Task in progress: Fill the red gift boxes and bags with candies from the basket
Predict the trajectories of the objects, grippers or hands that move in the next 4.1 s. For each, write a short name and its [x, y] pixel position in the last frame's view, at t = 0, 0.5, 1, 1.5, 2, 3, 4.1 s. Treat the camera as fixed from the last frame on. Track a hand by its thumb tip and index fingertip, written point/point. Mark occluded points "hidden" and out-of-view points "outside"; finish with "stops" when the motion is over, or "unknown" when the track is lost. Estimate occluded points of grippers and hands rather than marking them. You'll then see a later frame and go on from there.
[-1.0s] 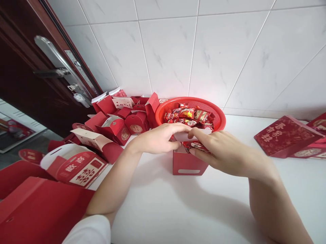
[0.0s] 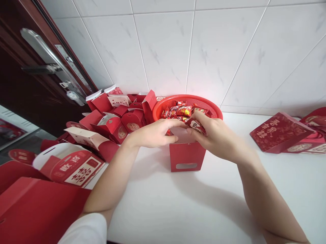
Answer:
red gift box with window: [187, 154] [188, 154] [187, 154] [186, 153] [178, 132] [179, 135] [202, 158]
handful of red wrapped candies: [194, 126] [190, 131] [188, 139] hidden hidden hidden hidden
left hand: [177, 138]/[191, 128] [179, 138]/[190, 130] [179, 140]/[193, 128] [177, 137]/[192, 129] [156, 112]/[165, 101] [170, 107]/[173, 97] [199, 133]/[201, 130]
right hand: [191, 129]/[197, 132] [189, 131]/[194, 138] [194, 134]/[191, 137] [189, 136]/[186, 142] [197, 126]/[189, 106] [198, 140]/[182, 123] [219, 157]/[206, 149]

